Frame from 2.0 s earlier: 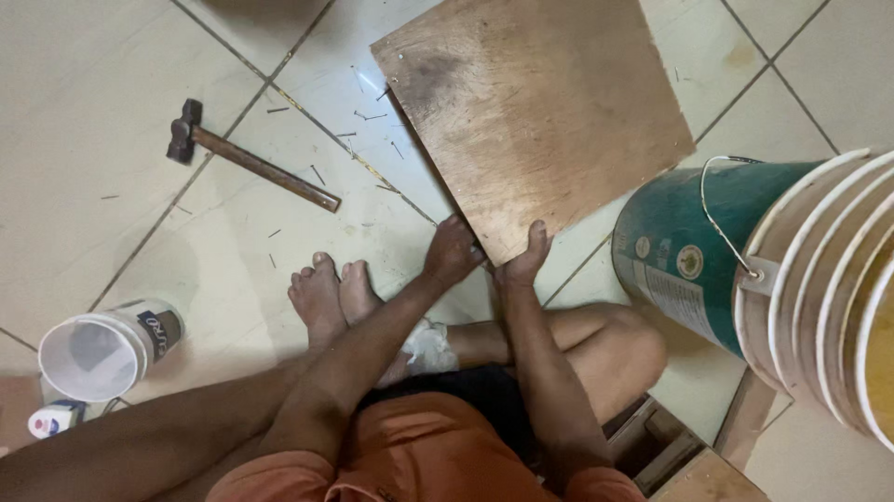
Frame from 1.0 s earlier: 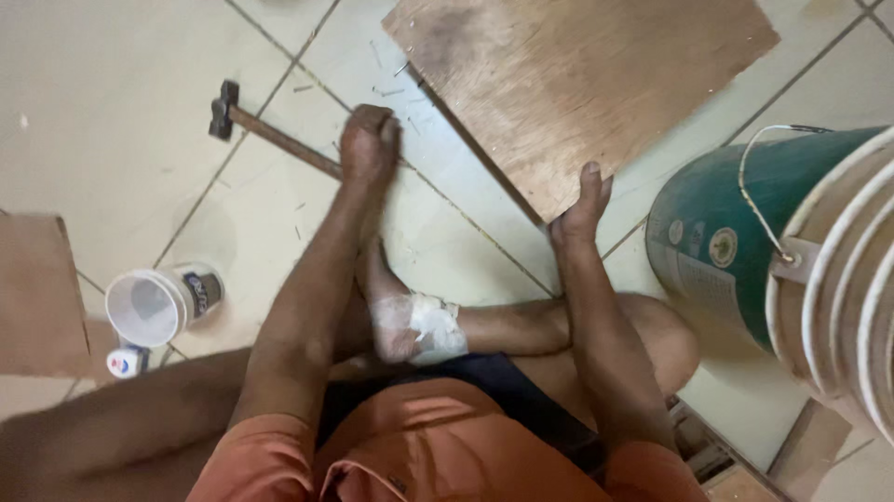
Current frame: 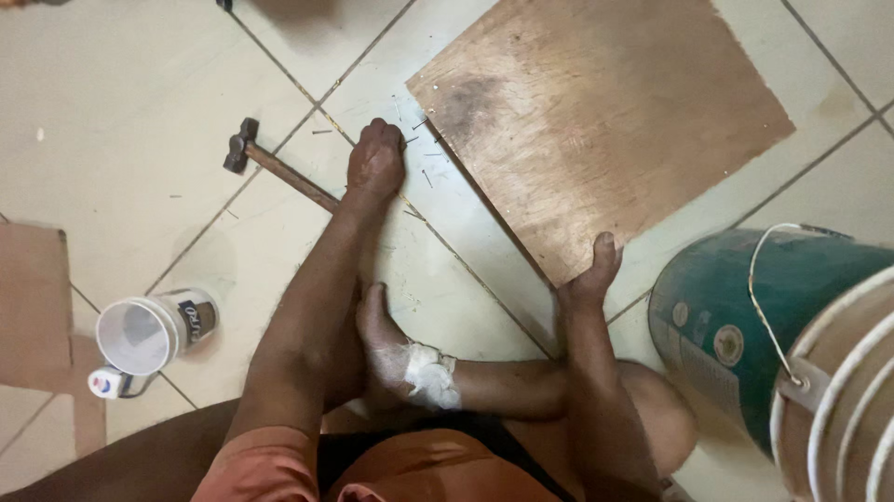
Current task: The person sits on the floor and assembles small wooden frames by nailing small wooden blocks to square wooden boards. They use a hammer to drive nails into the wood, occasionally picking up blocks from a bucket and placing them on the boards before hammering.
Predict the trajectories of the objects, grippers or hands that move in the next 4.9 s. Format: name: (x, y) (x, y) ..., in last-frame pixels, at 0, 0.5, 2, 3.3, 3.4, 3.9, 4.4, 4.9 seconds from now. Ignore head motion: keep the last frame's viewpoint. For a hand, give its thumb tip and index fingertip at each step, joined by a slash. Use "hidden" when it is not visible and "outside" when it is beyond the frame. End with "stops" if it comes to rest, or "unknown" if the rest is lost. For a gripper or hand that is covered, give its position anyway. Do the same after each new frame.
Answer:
square wooden board frame: (601, 112) (580, 102) (570, 117) (520, 247) (523, 250) (527, 265) (524, 260) (520, 251)
left hand: (397, 142)/(397, 142) (409, 142)/(402, 140) (393, 137)/(400, 133) (539, 314)/(549, 298) (540, 312)/(547, 296) (530, 307)/(529, 299) (531, 306)/(529, 299) (540, 322)/(543, 322)
right hand: (604, 237)/(603, 205) (602, 235)/(598, 206) (602, 260)/(587, 229) (580, 282)/(583, 258) (575, 283)/(576, 260) (569, 286)/(558, 273) (568, 287)/(557, 268) (569, 278)/(557, 268)

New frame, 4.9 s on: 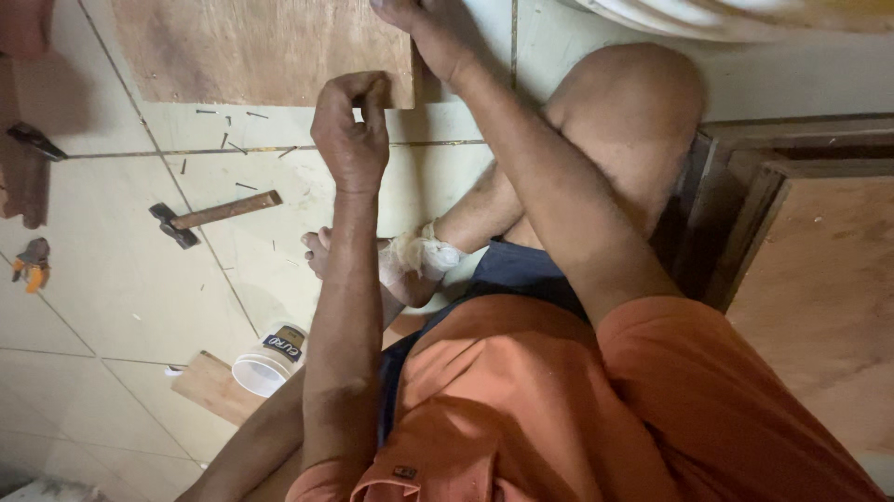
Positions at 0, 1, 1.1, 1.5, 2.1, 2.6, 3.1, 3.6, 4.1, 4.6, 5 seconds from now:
square wooden board frame: (263, 45) (240, 35) (227, 41) (194, 12) (194, 12) (194, 12) (194, 12) (194, 12) (194, 12) (194, 12) (212, 29)
hammer with wooden handle: (214, 215) (214, 215) (214, 215) (214, 215) (214, 215) (209, 209) (216, 217) (386, 151) (355, 160) (361, 139) (370, 136)
small metal nail: hidden hidden hidden (338, 83) (326, 82) (343, 94) (343, 101) (344, 107) (344, 114) (349, 111) (356, 114)
left hand: (378, 82)/(371, 80) (376, 88)/(369, 82) (375, 95)/(371, 83) (374, 91)/(372, 54) (375, 83)/(370, 34) (234, 193)/(193, 209) (246, 235)/(213, 220) (383, 251)/(383, 210) (359, 282)/(358, 220) (366, 230)/(364, 194) (377, 221)/(372, 190)
right hand: (377, 5)/(382, 9) outside (376, 4)/outside (385, 32)/(370, 15) (403, 47)/(386, 32) (400, 69)/(395, 56) (367, 94)/(369, 83) (374, 90)/(359, 78) (377, 95)/(379, 86) (382, 88)/(371, 67) (377, 42)/outside

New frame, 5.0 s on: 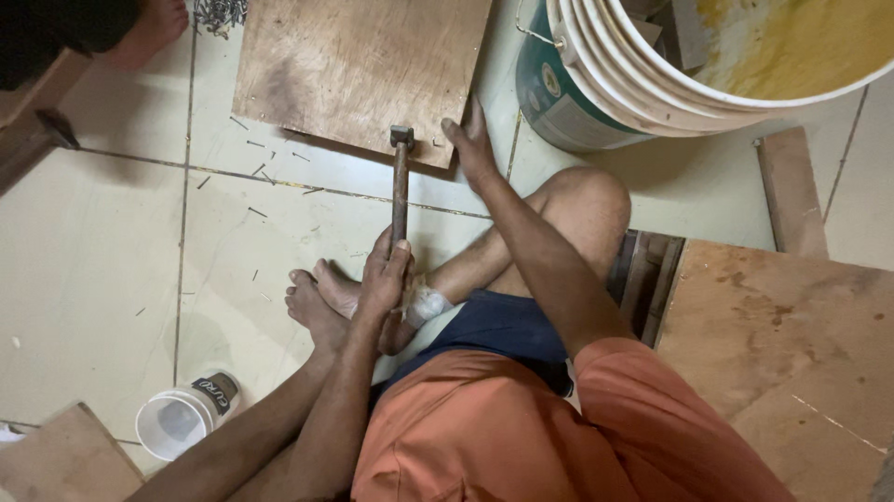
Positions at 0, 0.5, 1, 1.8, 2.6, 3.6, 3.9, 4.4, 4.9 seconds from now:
square wooden board frame: (360, 67) (361, 71) (359, 79) stops
hammer with wooden handle: (400, 192) (400, 195) (409, 189) (357, 174) (297, 289) (354, 256) (229, 320) (320, 346) (408, 206)
left hand: (405, 242)/(401, 223) (406, 242)/(408, 233) (409, 239)/(408, 226) (368, 252)/(367, 241) (383, 258)/(389, 252) (391, 269)/(392, 263) (360, 278)/(368, 273) (382, 284)/(386, 267) (395, 248)/(396, 245)

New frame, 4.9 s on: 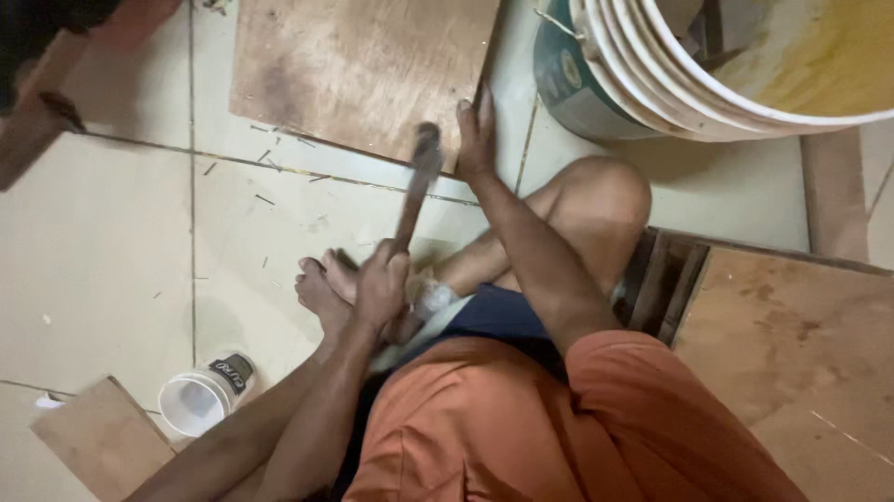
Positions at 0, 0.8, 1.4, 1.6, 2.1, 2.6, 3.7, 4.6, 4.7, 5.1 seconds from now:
square wooden board frame: (363, 70) (375, 16) (369, 12) stops
hammer with wooden handle: (415, 198) (366, 153) (256, 213) (257, 214) (253, 219) (245, 207) stops
left hand: (399, 248)/(402, 241) (368, 219)/(367, 218) (281, 275)/(261, 279) (300, 292)/(268, 292) (287, 300)/(253, 291) (279, 315)/(248, 306) (445, 250)/(444, 237) (428, 211)/(443, 209) (429, 216)/(442, 213) (407, 224)/(421, 234)
right hand: (462, 102)/(476, 78) (462, 96)/(473, 70) (443, 167)/(487, 123) (441, 168)/(481, 109) (444, 169)/(481, 88) (346, 234)/(328, 151) (444, 187)/(443, 145) (434, 247)/(413, 227) (432, 250)/(412, 230) (430, 271)/(408, 246)

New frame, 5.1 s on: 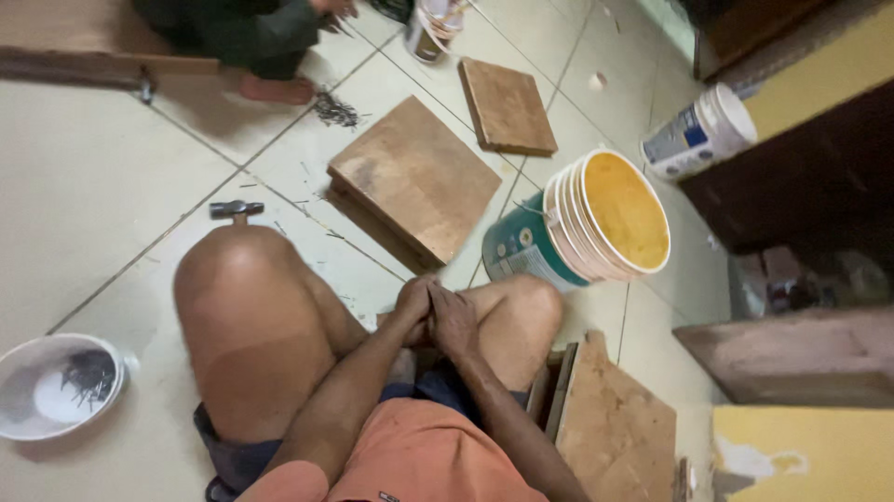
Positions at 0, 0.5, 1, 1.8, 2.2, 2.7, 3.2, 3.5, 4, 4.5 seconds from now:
square wooden board frame: (415, 179) (415, 179) (415, 179) (415, 179) (423, 181) (433, 192) (434, 192) (435, 178) (429, 172) (419, 182)
left hand: (437, 270)/(443, 279) (437, 275)/(445, 288) (415, 288)/(415, 298) (379, 177)/(359, 183) (399, 197)/(365, 209) (382, 211)/(366, 218) (370, 203)/(358, 202) (403, 237)/(377, 232) (395, 212)/(370, 213) (385, 201)/(358, 211)
right hand: (433, 310)/(432, 283) (417, 331)/(428, 288) (404, 345)/(413, 305) (423, 309)/(427, 287) (435, 313)/(437, 293) (456, 270)/(459, 262) (469, 266)/(470, 261) (488, 235)/(491, 227) (475, 235)/(484, 231) (456, 225)/(481, 212)

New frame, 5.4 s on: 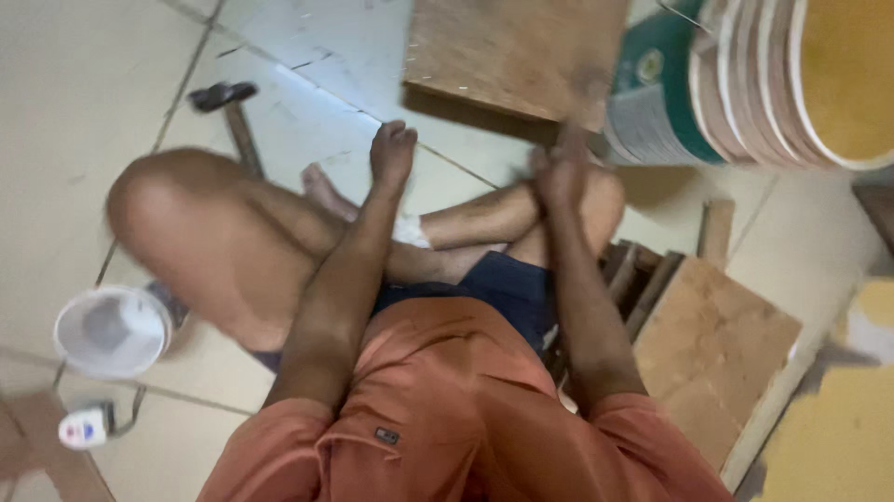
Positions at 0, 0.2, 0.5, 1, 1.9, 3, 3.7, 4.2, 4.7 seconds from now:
stack of green and white buckets with yellow interior: (754, 84) (754, 84) (754, 84) (754, 84) (754, 84) (774, 144) (759, 178) (761, 176) (779, 180)
left hand: (415, 117)/(404, 109) (453, 180)/(452, 168) (469, 159)/(470, 131) (176, 274)/(142, 254) (307, 244)/(300, 231) (319, 183)/(311, 161) (638, 273)/(652, 248) (627, 261)/(620, 249) (659, 262)/(652, 244)
right hand: (537, 151)/(565, 117) (484, 199)/(488, 188) (481, 181)/(491, 169) (587, 181)/(618, 157) (567, 242)/(575, 230) (648, 232)/(667, 216) (613, 278)/(621, 248) (662, 140)/(678, 121) (685, 137)/(699, 117)

